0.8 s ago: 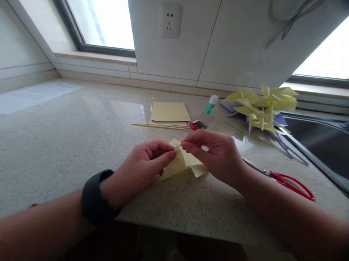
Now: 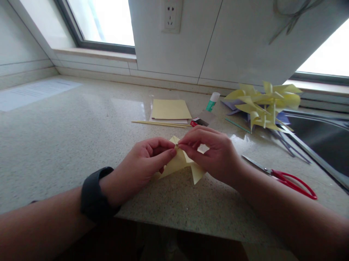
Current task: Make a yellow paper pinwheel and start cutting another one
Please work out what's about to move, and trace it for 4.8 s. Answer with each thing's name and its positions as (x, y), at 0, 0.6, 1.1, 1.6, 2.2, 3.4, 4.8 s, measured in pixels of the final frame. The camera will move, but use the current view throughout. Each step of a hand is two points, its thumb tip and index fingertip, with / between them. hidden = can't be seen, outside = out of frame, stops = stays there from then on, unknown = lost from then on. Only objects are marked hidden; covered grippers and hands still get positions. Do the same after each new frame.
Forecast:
left hand: (180, 155)/(179, 153) (181, 153)/(177, 149) (182, 151)/(178, 150) (180, 151)/(176, 151) (173, 169)/(180, 169) (170, 164)/(176, 163) (166, 155)/(171, 154)
right hand: (181, 147)/(181, 149) (186, 148)/(178, 149) (185, 153)/(179, 153) (188, 154)/(178, 154) (197, 146)/(200, 149) (211, 155)/(207, 153) (186, 156)/(185, 145)

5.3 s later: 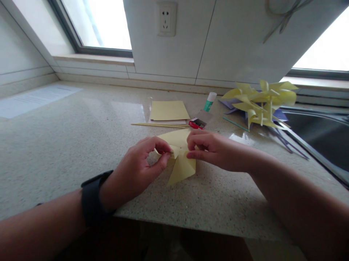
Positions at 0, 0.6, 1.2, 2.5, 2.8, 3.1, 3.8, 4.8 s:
yellow paper pinwheel: (180, 155) (177, 140) (179, 140) (179, 137) (178, 136) (178, 146) (180, 149) (175, 142)
left hand: (165, 155)/(169, 154) (166, 156)/(172, 154) (167, 156)/(172, 155) (169, 155)/(172, 154) (170, 158)/(171, 158) (171, 160)/(171, 158) (170, 158)/(170, 158) (166, 152)/(165, 152)
right hand: (185, 155)/(196, 157) (187, 150)/(188, 153) (188, 152)/(186, 153) (187, 156)/(185, 160) (181, 159)/(182, 159) (180, 161)/(183, 163) (187, 133)/(188, 135) (194, 140)/(195, 136)

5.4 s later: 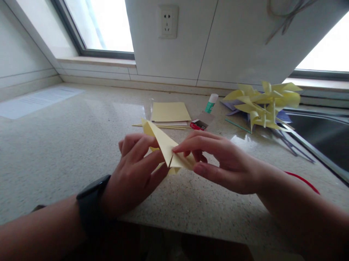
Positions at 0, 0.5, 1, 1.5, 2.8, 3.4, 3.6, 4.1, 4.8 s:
yellow paper pinwheel: (169, 149) (172, 148) (173, 146) (181, 149) (183, 150) (182, 147) (182, 146) (178, 140) (178, 140)
right hand: (192, 171)/(175, 154) (190, 171)/(176, 152) (200, 182)/(181, 183) (198, 143)/(185, 135) (198, 149)/(184, 136) (205, 122)/(185, 142) (193, 143)/(190, 149) (191, 149)/(197, 148) (189, 153)/(194, 155)

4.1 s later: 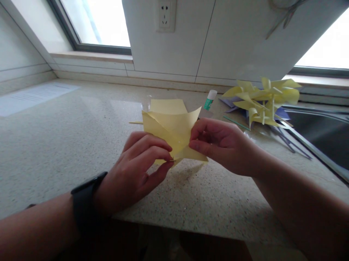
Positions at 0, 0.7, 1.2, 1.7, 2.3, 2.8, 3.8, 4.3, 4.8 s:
yellow paper pinwheel: (174, 136) (174, 136) (174, 137) (174, 138) (174, 144) (172, 142) (167, 134) (171, 128) (167, 139)
left hand: (168, 159)/(170, 161) (169, 160)/(169, 160) (171, 161)/(170, 161) (170, 160)/(172, 161) (168, 159)/(169, 157) (167, 159)/(170, 160) (166, 156)/(170, 152) (151, 140)/(149, 112) (150, 136)/(157, 122)
right hand: (188, 145)/(194, 145) (186, 150)/(191, 151) (185, 155)/(189, 155) (185, 156)/(187, 158) (187, 162)/(186, 166) (185, 164)/(186, 155) (177, 153)/(174, 152) (180, 153)/(184, 153) (181, 158)/(185, 158)

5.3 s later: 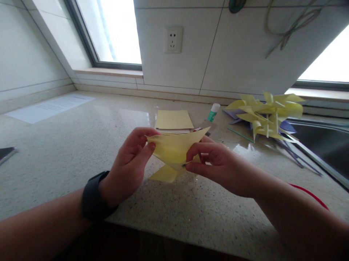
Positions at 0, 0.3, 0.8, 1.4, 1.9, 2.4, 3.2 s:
yellow paper pinwheel: (174, 151) (175, 151) (177, 155) (185, 193) (188, 200) (192, 200) (186, 166)
small metal thumbtack: (184, 166) (185, 166) (184, 161) (201, 194) (202, 204) (204, 204) hidden
left hand: (157, 143)/(158, 136) (158, 142)/(160, 139) (154, 157)/(176, 153) (160, 165)/(183, 159) (161, 187)/(179, 195) (170, 198)/(182, 204) (171, 167)/(176, 166)
right hand: (185, 167)/(189, 167) (185, 167)/(189, 167) (187, 160)/(186, 161) (201, 192)/(201, 192) (204, 204)/(200, 200) (204, 205)/(200, 199) (197, 175)/(196, 176)

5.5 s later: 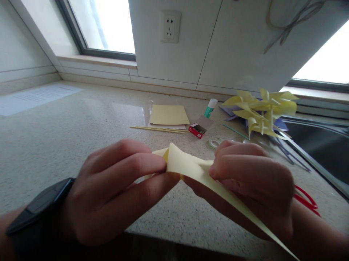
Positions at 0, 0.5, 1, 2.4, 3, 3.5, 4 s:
yellow paper pinwheel: (188, 167) (189, 163) (184, 147) (170, 150) (176, 155) (175, 156) (181, 149)
left hand: (160, 189)/(189, 181) (170, 182)/(178, 176) unknown
right hand: (206, 181)/(208, 183) (198, 176)/(205, 174) (192, 160)/(197, 162) (185, 161)/(183, 159) (183, 160)/(179, 155) (188, 159)/(181, 154) (188, 154)/(184, 152)

